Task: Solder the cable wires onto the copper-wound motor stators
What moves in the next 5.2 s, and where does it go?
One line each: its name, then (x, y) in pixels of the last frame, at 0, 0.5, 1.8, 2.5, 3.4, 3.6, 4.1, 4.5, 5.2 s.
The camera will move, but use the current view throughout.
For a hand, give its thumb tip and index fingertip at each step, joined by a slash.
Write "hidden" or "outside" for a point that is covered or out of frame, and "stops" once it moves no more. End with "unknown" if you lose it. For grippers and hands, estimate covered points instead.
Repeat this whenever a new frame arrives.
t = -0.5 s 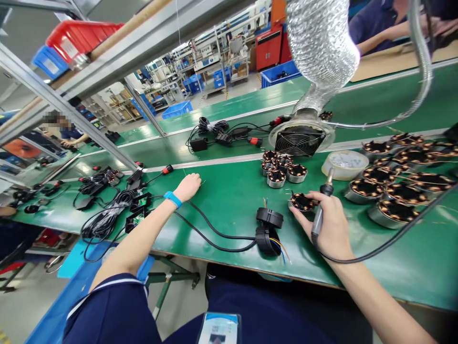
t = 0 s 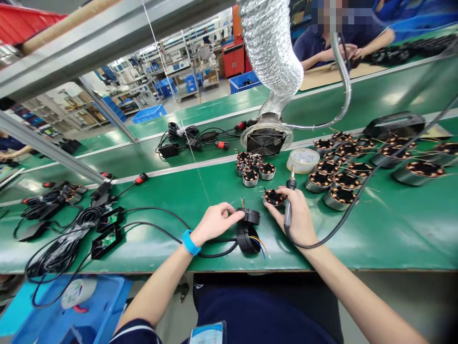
soldering iron: (289, 201) (268, 194) (253, 203) (267, 210) (261, 201) (260, 203) (260, 202) (264, 205) (266, 201)
copper-wound stator: (274, 200) (256, 199) (249, 204) (247, 201) hidden hidden (246, 200) (245, 198) (248, 214)
black motor housing with cable: (249, 216) (227, 193) (230, 231) (236, 232) (239, 227) (240, 230) (238, 228) (236, 222) (234, 230)
hanging solder wire: (190, 148) (189, 149) (194, 145) (201, 146) (203, 141) (203, 141) (199, 142) (202, 139) (205, 144)
left hand: (241, 213)/(232, 217) (237, 204)/(221, 191) (222, 225)/(223, 221) (239, 223)/(239, 215) (242, 210)/(236, 208) (238, 209)/(236, 214) (239, 207)/(238, 210) (236, 203)/(233, 206) (243, 217)/(238, 219)
right hand: (268, 201)/(275, 191) (252, 203)/(255, 191) (232, 203)/(234, 198) (235, 206)/(247, 204) (236, 204)/(247, 195) (235, 204)/(245, 198) (235, 203)/(246, 195) (238, 204)/(248, 198) (238, 202)/(249, 192)

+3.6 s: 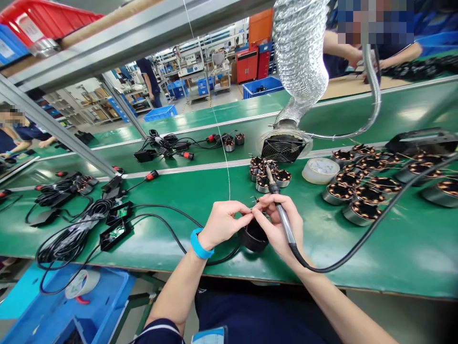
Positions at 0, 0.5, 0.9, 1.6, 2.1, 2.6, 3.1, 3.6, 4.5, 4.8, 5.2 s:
soldering iron: (281, 210) (282, 209) (285, 213) (288, 209) (285, 202) (278, 208) (306, 194) (307, 206) (304, 203) stops
copper-wound stator: hidden (261, 206) (260, 204) (264, 221) (264, 216) (265, 211) (265, 206) stops
black motor housing with cable: (254, 236) (253, 234) (250, 228) (247, 236) (249, 232) (245, 222) (241, 215) (244, 217) stops
hanging solder wire: (221, 143) (217, 144) (220, 141) (223, 146) (228, 143) (233, 148) (219, 149) (219, 153) stops
left hand: (254, 215)/(252, 219) (258, 212)/(254, 215) (254, 208)/(250, 210) (260, 224)/(254, 225) (260, 217)/(251, 221) (256, 207)/(252, 211) (250, 199)/(247, 204) stops
right hand: (254, 209)/(265, 203) (255, 207)/(266, 201) (257, 209)/(267, 204) (258, 207)/(270, 198) (256, 201)/(263, 193) (261, 206)/(258, 204) (283, 184)/(274, 179) (282, 198)/(270, 200) (279, 196)/(268, 198) (279, 195)/(268, 197) (282, 194)/(271, 195)

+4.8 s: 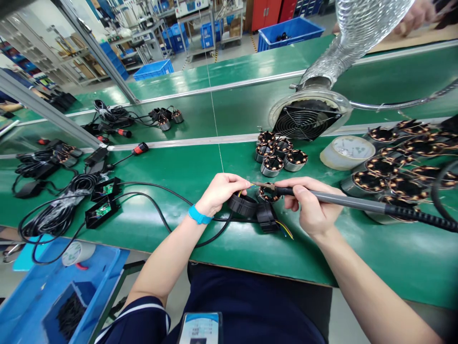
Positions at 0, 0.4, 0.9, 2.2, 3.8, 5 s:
soldering iron: (326, 197) (329, 197) (331, 197) (314, 194) (275, 195) (289, 194)
hanging solder wire: (215, 124) (216, 125) (217, 125) (216, 125) hidden (227, 120)
left hand: (253, 184)/(249, 190) (253, 184)/(249, 189) (254, 184)/(249, 190) (254, 184)/(250, 190) (255, 195)/(253, 195) (256, 189)/(250, 194)
right hand: (293, 185)/(277, 185) (297, 184)/(281, 184) (299, 183)/(283, 183) (289, 180)/(276, 170) (249, 188)/(248, 169) (265, 185)/(260, 165)

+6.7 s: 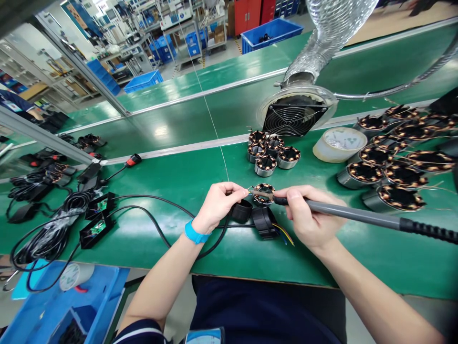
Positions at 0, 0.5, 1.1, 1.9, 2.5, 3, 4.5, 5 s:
soldering iron: (328, 208) (342, 206) (338, 206) (274, 199) (278, 203) (280, 202) (334, 228) (344, 223)
hanging solder wire: (215, 129) (215, 130) (215, 131) (213, 129) (222, 129) (224, 132) (226, 139) (226, 140)
right hand: (288, 190)/(275, 195) (301, 186)/(286, 190) (300, 186)/(281, 188) (257, 188)/(244, 172) (258, 194)/(245, 179) (260, 196)/(248, 179) (295, 202)/(278, 209) (312, 197)/(283, 202)

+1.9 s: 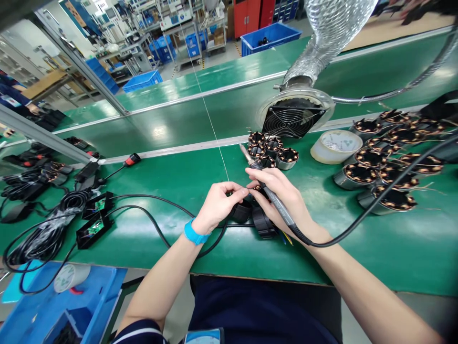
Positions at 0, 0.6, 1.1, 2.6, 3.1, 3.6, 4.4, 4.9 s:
soldering iron: (273, 199) (277, 203) (279, 201) (332, 226) (341, 221) (339, 216) (285, 197) (277, 191)
black motor housing with cable: (240, 211) (240, 212) (240, 212) (242, 213) (242, 213) (242, 213) (234, 204) (224, 195)
hanging solder wire: (213, 129) (223, 130) (225, 132) (227, 139) (227, 140) (226, 141) (214, 120) (200, 134)
left hand: (251, 190)/(248, 198) (253, 196)/(250, 199) (254, 194)/(248, 202) (255, 196)/(250, 203) (255, 196)/(251, 202) (256, 196)/(250, 201) (247, 190)/(240, 194) (222, 165)/(221, 171)
right hand: (257, 188)/(244, 172) (258, 193)/(245, 178) (260, 196)/(249, 178) (294, 201)/(277, 208) (310, 197)/(282, 201) (306, 192)/(281, 195) (259, 198)/(254, 176) (256, 191)/(254, 170)

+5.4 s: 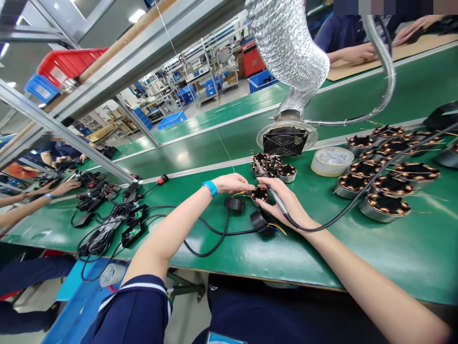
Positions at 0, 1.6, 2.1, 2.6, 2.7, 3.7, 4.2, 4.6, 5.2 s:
soldering iron: (276, 198) (274, 197) (275, 197) (276, 198) (276, 198) (277, 197) (276, 198) (268, 196) (258, 194)
black motor housing with cable: (235, 204) (234, 207) (239, 213) (232, 214) (232, 214) (236, 208) (234, 208) (233, 205) (236, 207)
hanging solder wire: (225, 148) (224, 147) (215, 143) (209, 147) (210, 147) (214, 149) (211, 147) (210, 145) (215, 144)
left hand: (262, 189)/(245, 192) (257, 188)/(247, 199) (250, 204)/(250, 201) (249, 204)/(237, 203) (249, 196)/(240, 203) (250, 201)/(247, 201) (244, 195)/(243, 203) (247, 193)/(237, 198) (244, 196)/(242, 200)

